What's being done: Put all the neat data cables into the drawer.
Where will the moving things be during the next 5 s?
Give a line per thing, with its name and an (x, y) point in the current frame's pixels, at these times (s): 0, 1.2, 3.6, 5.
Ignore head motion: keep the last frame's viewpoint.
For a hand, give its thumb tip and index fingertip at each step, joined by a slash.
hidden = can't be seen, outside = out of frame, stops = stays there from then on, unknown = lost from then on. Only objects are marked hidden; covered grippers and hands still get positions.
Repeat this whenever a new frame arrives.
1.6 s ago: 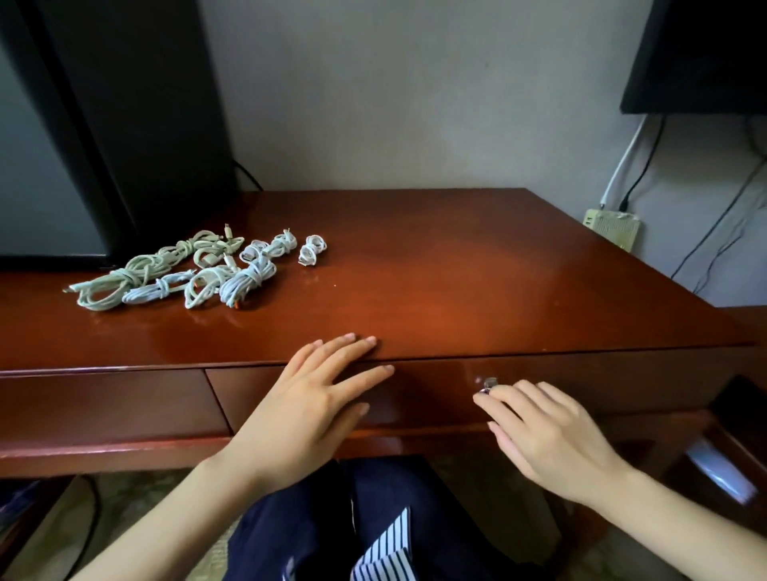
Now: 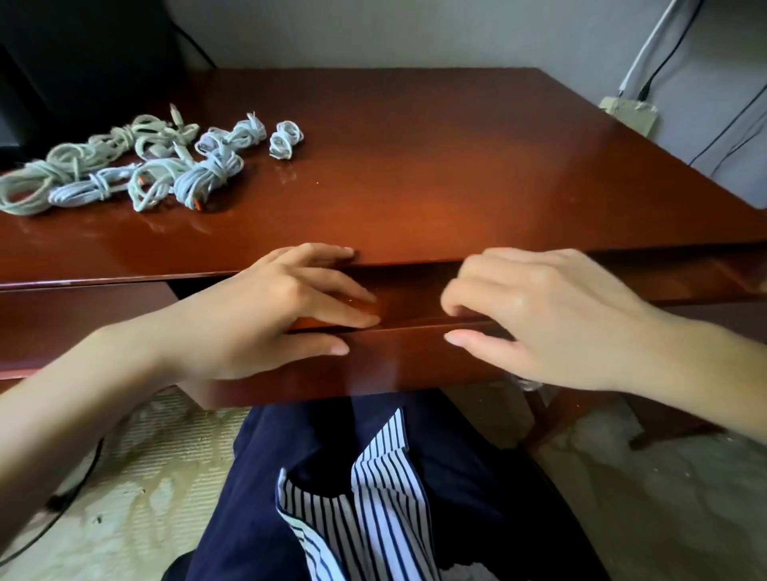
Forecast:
wooden desk drawer: (479, 341) (446, 377) stops
large beige cable bundle: (42, 180) hidden hidden (367, 328)
left hand: (352, 347)/(377, 319) (179, 146)/(206, 155) (58, 141)/(53, 123) (402, 299)/(387, 283)
right hand: (447, 333)/(459, 321) (257, 162)/(245, 151) (128, 168)/(111, 151) unknown

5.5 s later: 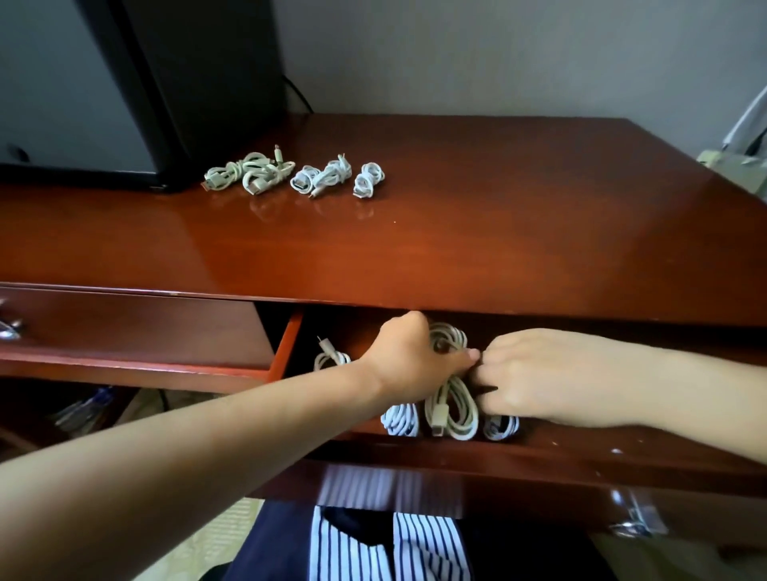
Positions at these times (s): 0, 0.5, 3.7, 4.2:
left hand: (477, 345)/(437, 341) (453, 341)/(423, 349) (557, 346)/(526, 345) (283, 172)/(284, 185)

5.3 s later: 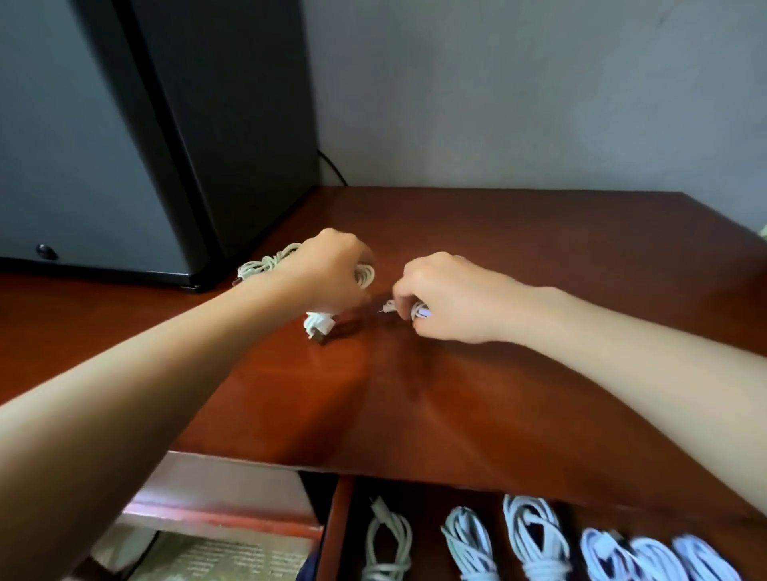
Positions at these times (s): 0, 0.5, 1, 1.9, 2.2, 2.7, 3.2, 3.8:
cream USB cable bundle: (342, 296) (628, 463) outside outside outside stops
tiny thin white cable bundle: (413, 310) (746, 428) outside outside outside stops
knotted beige USB cable: (266, 264) (266, 264) (266, 264) (266, 264) (266, 264) (266, 264) (291, 263) (540, 340)
left hand: (371, 291)/(372, 258) (716, 441)/(665, 402) outside outside outside (328, 261)/(320, 250) (280, 268)/(277, 255) (545, 331)/(533, 306)
right hand: (416, 314)/(402, 323) (735, 473)/(711, 463) outside outside outside/(745, 483) (391, 327)/(394, 335) (383, 303)/(399, 320) (530, 301)/(513, 308)

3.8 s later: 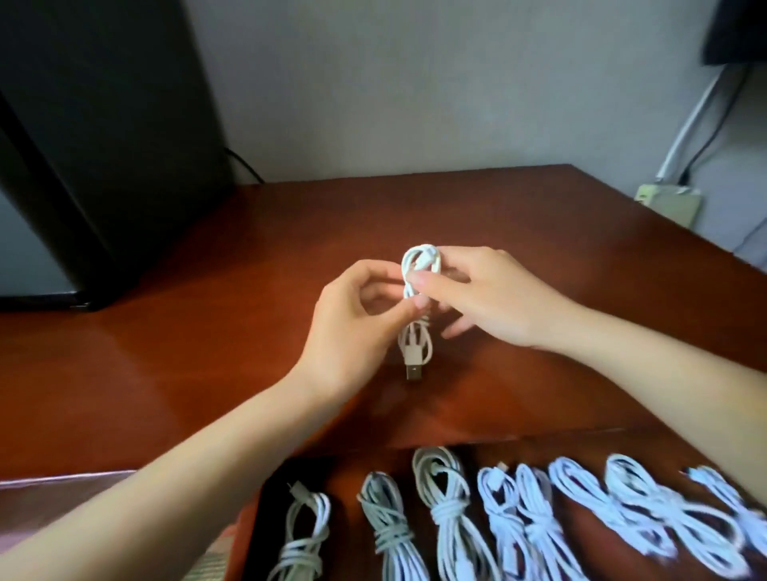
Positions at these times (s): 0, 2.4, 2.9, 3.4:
wooden desk drawer: (527, 515) hidden (558, 492) (536, 475)

